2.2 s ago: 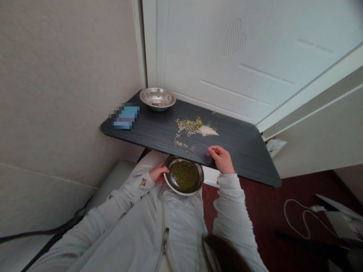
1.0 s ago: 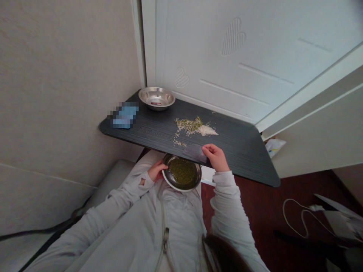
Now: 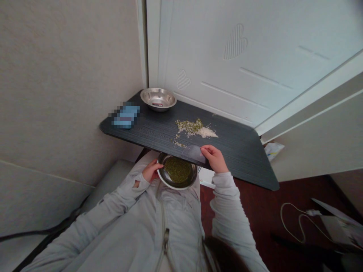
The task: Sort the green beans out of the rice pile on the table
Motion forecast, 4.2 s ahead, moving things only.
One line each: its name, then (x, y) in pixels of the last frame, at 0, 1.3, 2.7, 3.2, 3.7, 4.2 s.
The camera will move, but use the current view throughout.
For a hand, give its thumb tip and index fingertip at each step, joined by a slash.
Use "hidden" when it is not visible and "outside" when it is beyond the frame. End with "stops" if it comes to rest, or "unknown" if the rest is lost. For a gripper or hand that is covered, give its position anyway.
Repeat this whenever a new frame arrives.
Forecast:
steel bowl of green beans: (178, 171) (165, 162) (166, 162) (169, 164) stops
clear plastic scraper: (195, 153) (172, 142) (185, 138) (185, 141) (182, 142) (187, 146)
left hand: (163, 166)/(165, 160) (151, 161)/(152, 155) (152, 161)/(153, 154) (155, 161)/(157, 155) stops
right hand: (202, 150)/(200, 151) (181, 141)/(180, 142) (194, 138)/(193, 138) (194, 140)/(192, 140) (191, 141)/(190, 142) (195, 143)/(194, 144)

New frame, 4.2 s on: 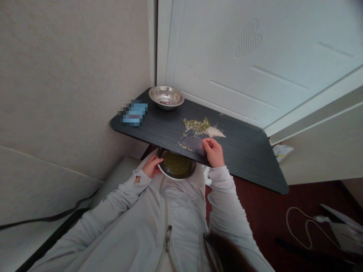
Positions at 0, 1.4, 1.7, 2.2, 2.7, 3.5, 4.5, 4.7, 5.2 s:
clear plastic scraper: (196, 144) (186, 145) (180, 147) (190, 143) (198, 145) (198, 150) stops
right hand: (204, 142)/(202, 143) (194, 144)/(193, 145) (189, 144)/(188, 145) (200, 142)/(198, 142) (209, 144)/(207, 145) (208, 147)/(206, 148) stops

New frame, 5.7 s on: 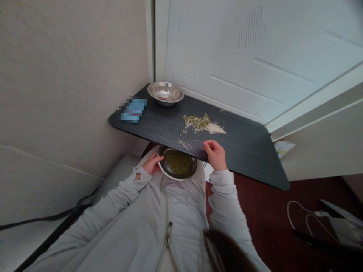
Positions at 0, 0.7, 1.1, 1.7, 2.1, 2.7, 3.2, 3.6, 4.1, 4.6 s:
clear plastic scraper: (196, 146) (194, 147) (202, 142) (199, 145) (205, 144) (210, 140) (209, 141) (204, 139) (203, 142) (205, 146)
right hand: (205, 144)/(203, 145) (202, 146)/(200, 146) (213, 141)/(211, 142) (209, 144)/(207, 144) (216, 142)/(213, 143) (222, 139)/(219, 140) (219, 140)/(218, 140) (213, 138)/(212, 139) (213, 142)/(212, 142) (215, 146)/(215, 146)

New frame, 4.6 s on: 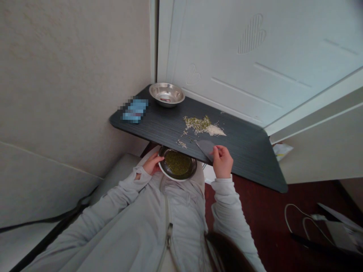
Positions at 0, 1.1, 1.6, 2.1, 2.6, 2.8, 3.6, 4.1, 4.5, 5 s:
steel bowl of green beans: (178, 163) (178, 164) (178, 164) (178, 164) (178, 164) (178, 163) (178, 164) (181, 171) (188, 178) (192, 179)
clear plastic scraper: (206, 148) (217, 141) (200, 137) (197, 136) (197, 143) (198, 144) (206, 141) (220, 145) (229, 163) (220, 160)
left hand: (165, 158)/(166, 153) (164, 158)/(165, 153) (165, 158)/(166, 153) (165, 158)/(165, 153) (165, 158)/(166, 153) (165, 158)/(166, 153) (165, 159)/(166, 153) (168, 161)/(172, 155) (175, 167)/(181, 161) (178, 171)/(183, 164)
right hand: (216, 148)/(215, 148) (227, 141)/(226, 141) (209, 137)/(208, 135) (208, 139)/(206, 135) (208, 144)/(205, 141) (209, 144)/(206, 142) (215, 141)/(215, 139) (231, 149)/(231, 148) (239, 169)/(239, 168) (230, 166)/(230, 164)

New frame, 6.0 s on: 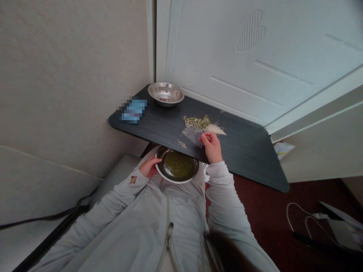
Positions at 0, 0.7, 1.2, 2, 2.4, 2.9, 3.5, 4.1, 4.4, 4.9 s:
clear plastic scraper: (193, 135) (190, 145) (194, 147) (197, 140) (196, 143) (193, 143) (194, 143) (193, 144) (192, 145) (190, 148)
right hand: (204, 136)/(203, 136) (199, 147)/(197, 141) (202, 148)/(203, 145) (206, 142)/(206, 139) (205, 143)/(204, 141) (203, 143)/(202, 140) (204, 142)/(202, 140) (203, 143)/(202, 141) (201, 144)/(200, 142) (198, 148)/(197, 146)

